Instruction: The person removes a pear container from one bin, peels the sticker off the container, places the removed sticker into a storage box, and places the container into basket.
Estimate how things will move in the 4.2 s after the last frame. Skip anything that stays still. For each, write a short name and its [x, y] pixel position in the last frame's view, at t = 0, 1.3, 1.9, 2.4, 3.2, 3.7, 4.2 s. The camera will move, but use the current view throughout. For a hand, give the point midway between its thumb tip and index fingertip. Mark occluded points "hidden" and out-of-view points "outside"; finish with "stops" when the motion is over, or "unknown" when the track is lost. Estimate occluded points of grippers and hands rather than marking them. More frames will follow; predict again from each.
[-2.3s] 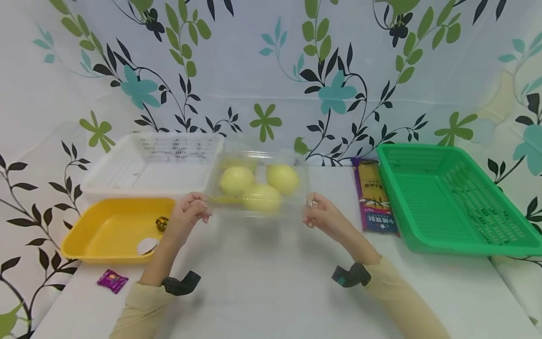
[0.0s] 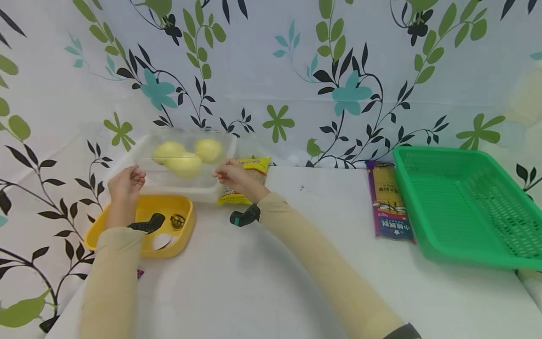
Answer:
clear plastic container of three pears: [185, 157] [187, 166] [190, 167] stops
right hand: [217, 167] [205, 176] [205, 170] [204, 164] [203, 176] [215, 177] [232, 176]

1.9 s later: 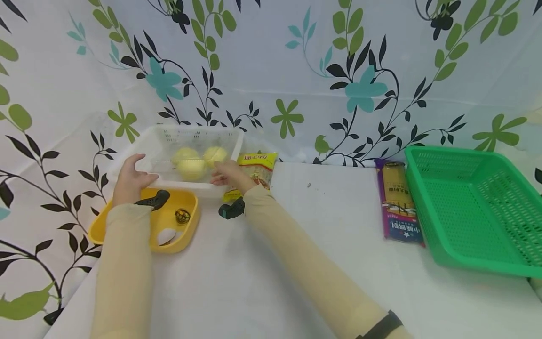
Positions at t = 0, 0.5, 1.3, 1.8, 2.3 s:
right hand: [211, 166] [211, 159] [210, 171] [222, 173] [239, 173]

